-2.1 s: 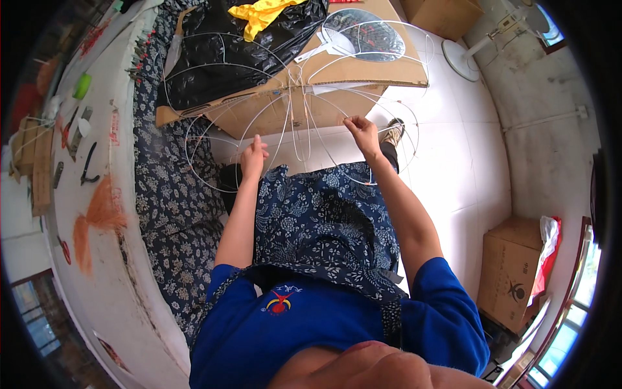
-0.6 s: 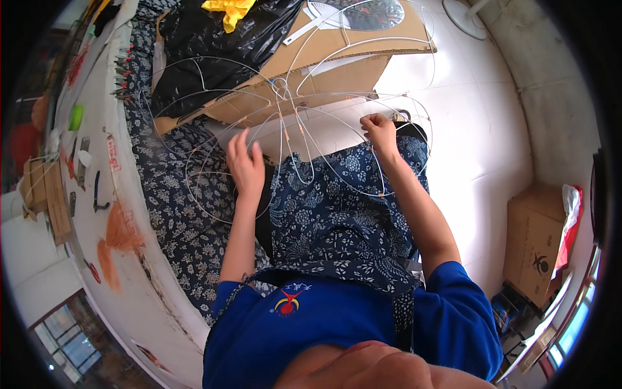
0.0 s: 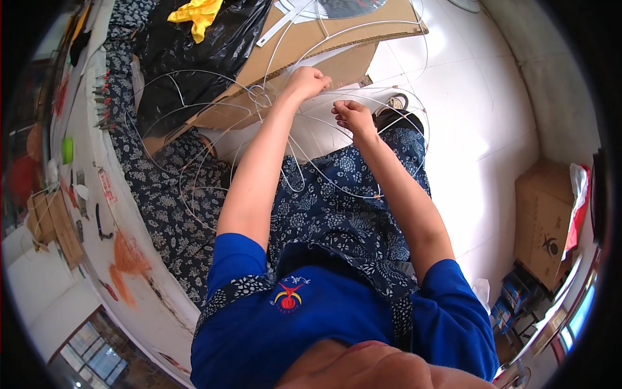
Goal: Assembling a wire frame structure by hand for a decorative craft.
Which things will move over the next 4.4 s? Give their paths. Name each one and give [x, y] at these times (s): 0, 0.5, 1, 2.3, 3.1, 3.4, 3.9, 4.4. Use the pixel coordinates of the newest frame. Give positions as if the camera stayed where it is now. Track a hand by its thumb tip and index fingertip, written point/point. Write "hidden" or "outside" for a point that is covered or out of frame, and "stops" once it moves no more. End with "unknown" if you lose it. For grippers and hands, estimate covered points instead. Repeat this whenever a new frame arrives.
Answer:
left hand: [328, 84]/[322, 90] [321, 78]/[317, 76] [337, 103]/[325, 94] [326, 105]/[334, 96] [321, 136]/[326, 122] [332, 133]/[329, 124] [337, 134]/[336, 128] [339, 137]/[338, 131]
right hand: [337, 104]/[334, 106] [345, 105]/[346, 107] [342, 74]/[338, 74] [336, 104]/[339, 103] [348, 115]/[345, 114] [330, 105]/[334, 102] [346, 121]/[347, 121] [335, 106]/[340, 106]

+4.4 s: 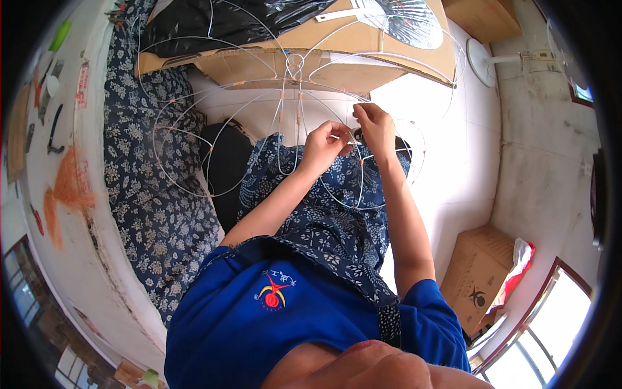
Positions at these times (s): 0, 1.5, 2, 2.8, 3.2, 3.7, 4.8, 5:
butterfly-shaped white wire frame: [292, 89] [291, 85] [306, 85] [287, 87] [291, 86] [293, 85] [291, 90] [289, 91]
left hand: [346, 136]/[347, 131] [345, 96]/[345, 95] [354, 136]/[355, 133] [349, 81]/[343, 80] [361, 87]/[354, 88] [352, 106]/[348, 107] [348, 137]/[349, 132] [355, 119]/[354, 114]
right hand: [355, 108]/[356, 110] [345, 112]/[339, 113] [372, 138]/[373, 117] [352, 122]/[350, 127] [353, 110]/[348, 113] [348, 122]/[341, 125] [361, 138]/[356, 138] [361, 140]/[356, 139]

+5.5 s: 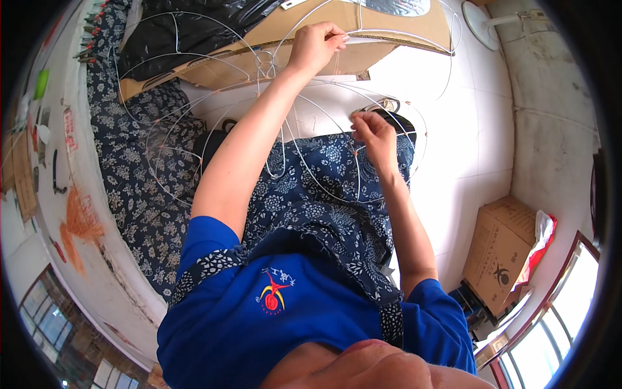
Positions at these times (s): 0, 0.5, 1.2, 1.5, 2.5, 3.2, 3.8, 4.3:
left hand: [344, 36]/[345, 37] [357, 45]/[357, 43] [327, 84]/[331, 86] [333, 86]/[339, 91] [211, 98]/[208, 91] stops
right hand: [357, 119]/[353, 117] [338, 68]/[340, 70] [339, 64]/[334, 68] [344, 67]/[340, 71] [348, 67]/[345, 71] [350, 68]/[345, 72] [348, 66]/[344, 70] [344, 67]/[339, 70]

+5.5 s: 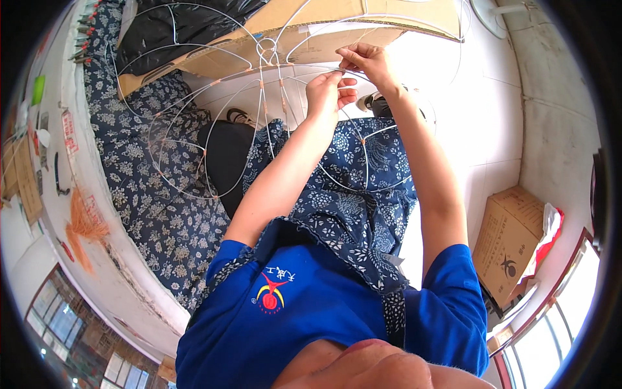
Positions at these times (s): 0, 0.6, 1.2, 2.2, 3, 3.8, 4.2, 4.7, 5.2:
left hand: [338, 73]/[344, 74] [335, 73]/[343, 73] [334, 70]/[332, 61] [332, 69]/[331, 62] [344, 90]/[343, 92] [337, 92]/[336, 90] [335, 91]/[333, 83] [336, 97]/[333, 89] [318, 93]/[314, 89]
right hand: [341, 53]/[340, 56] [344, 53]/[341, 55] [347, 55]/[348, 55] [345, 79]/[347, 75] [342, 145]/[339, 136] [360, 78]/[364, 69] [346, 58]/[347, 59] [338, 74]/[341, 74] [340, 71]/[344, 70]

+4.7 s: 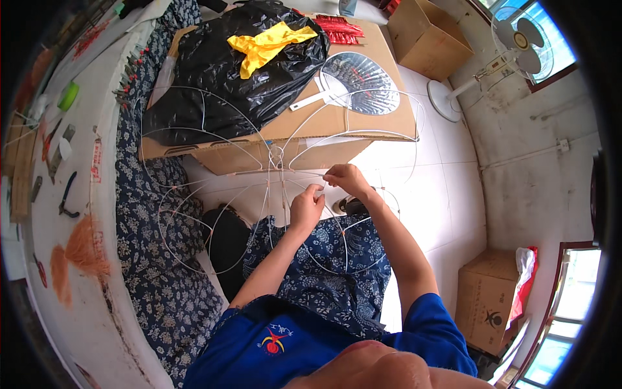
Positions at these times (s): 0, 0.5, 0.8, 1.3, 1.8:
left hand: [324, 196]/[322, 190] [311, 193]/[307, 189] [310, 195]/[303, 186] [328, 182]/[327, 184] [318, 186]/[314, 186]

